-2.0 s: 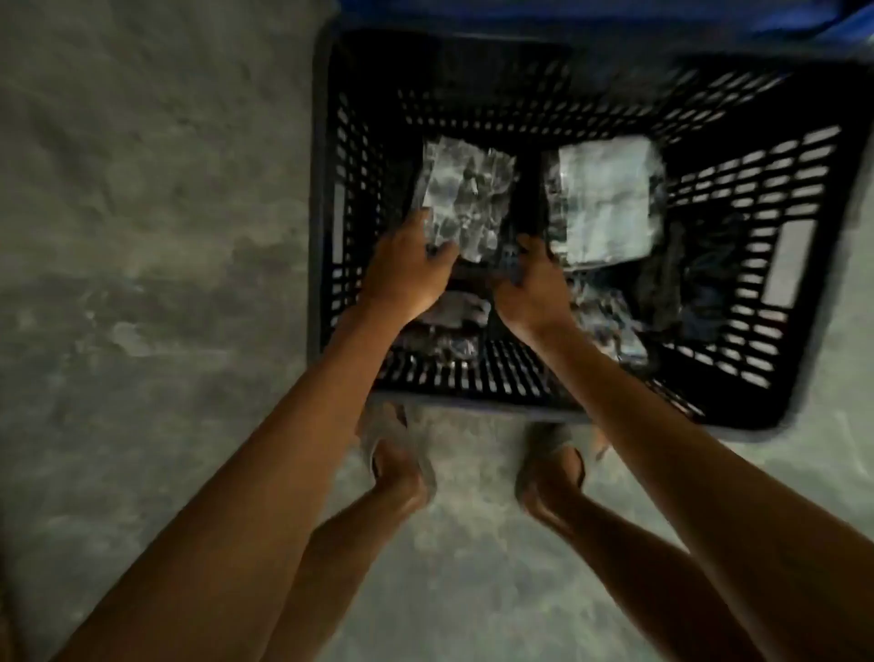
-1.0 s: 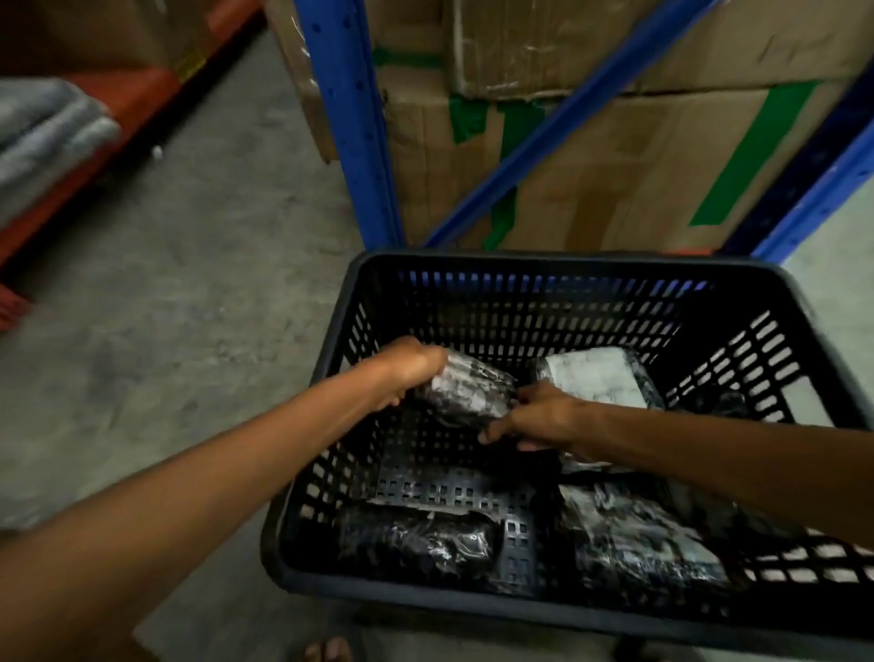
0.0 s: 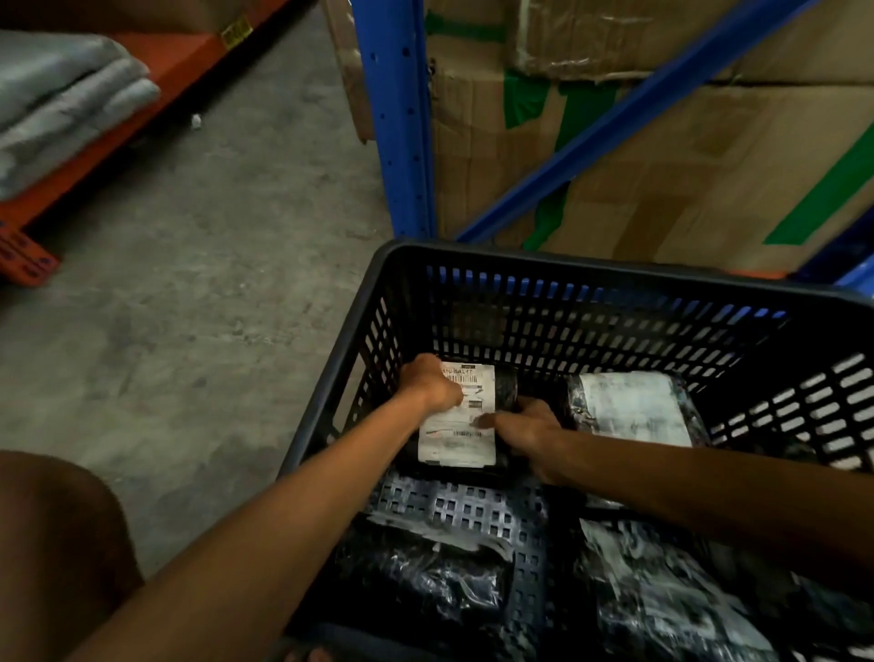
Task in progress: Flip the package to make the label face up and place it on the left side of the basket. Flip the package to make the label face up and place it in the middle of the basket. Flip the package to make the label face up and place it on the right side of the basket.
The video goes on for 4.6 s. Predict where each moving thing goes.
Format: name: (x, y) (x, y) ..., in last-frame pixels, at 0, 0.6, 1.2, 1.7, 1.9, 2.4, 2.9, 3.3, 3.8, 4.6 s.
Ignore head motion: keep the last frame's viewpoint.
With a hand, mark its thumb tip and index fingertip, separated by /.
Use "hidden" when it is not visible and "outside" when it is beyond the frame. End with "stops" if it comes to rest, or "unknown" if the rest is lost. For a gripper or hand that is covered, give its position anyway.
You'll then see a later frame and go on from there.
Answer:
black plastic-wrapped package with white label: (462, 416) (470, 448) (470, 448) hidden hidden hidden hidden hidden hidden hidden
black plastic-wrapped package with white label: (423, 573) (423, 573) (461, 525) (512, 431) (482, 423) (463, 403) (463, 472) stops
black plastic-wrapped package with white label: (635, 412) (635, 412) (635, 412) (635, 412) (635, 412) (635, 412) (635, 412) (635, 428) (729, 406) (465, 387)
left hand: (454, 397)/(444, 374) (422, 462)/(446, 420) (407, 508)/(420, 479) (480, 406)/(448, 384) (453, 398)/(435, 374) (441, 383)/(435, 349) (552, 418)/(535, 343) (597, 465)/(591, 400) (668, 376)/(648, 357) (444, 380)/(421, 332)
right hand: (470, 426)/(488, 415) (541, 554)/(484, 437) (524, 532)/(488, 480) (561, 382)/(538, 399) (530, 378)/(508, 396) (479, 401)/(471, 394) (629, 396)/(607, 336) (666, 473)/(654, 415) (780, 361)/(723, 355) (481, 368)/(490, 347)

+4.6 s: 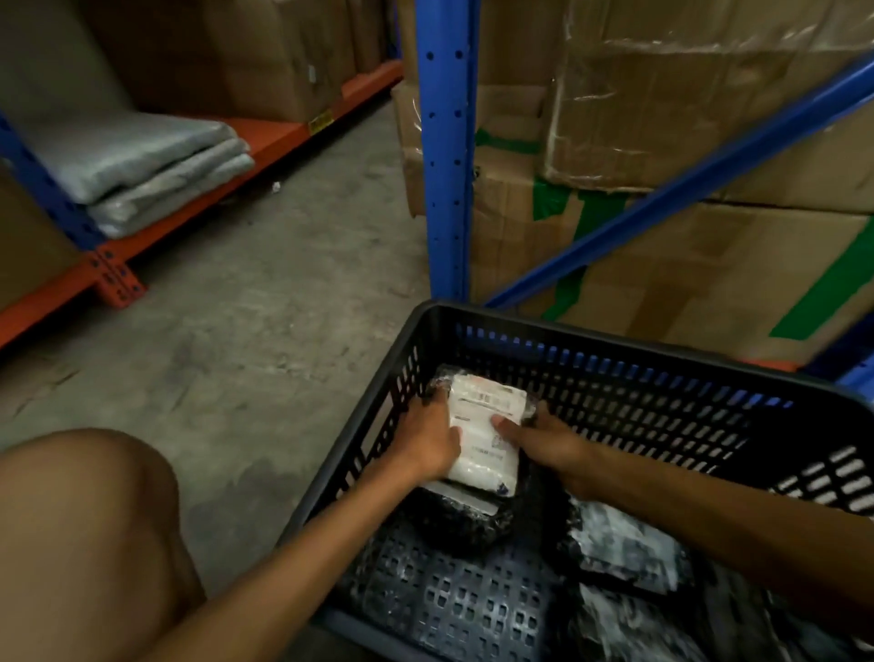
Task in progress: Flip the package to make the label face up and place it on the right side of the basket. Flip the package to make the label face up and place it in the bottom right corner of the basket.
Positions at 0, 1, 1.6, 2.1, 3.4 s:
black plastic-wrapped package with white label: (478, 434) (499, 448) stops
black plastic-wrapped package with white label: (624, 546) (631, 506) (715, 476) (648, 483) (647, 585)
black plastic-wrapped package with white label: (628, 628) (628, 628) (628, 628) (628, 628) (677, 648)
left hand: (460, 426)/(444, 381) (556, 523)/(582, 476) (670, 391)/(640, 411) (585, 454)/(571, 444) (591, 626)/(611, 617)
right hand: (494, 419)/(504, 402) (634, 546)/(649, 513) (770, 445)/(729, 422) (662, 483)/(665, 456) (723, 660)/(692, 641)

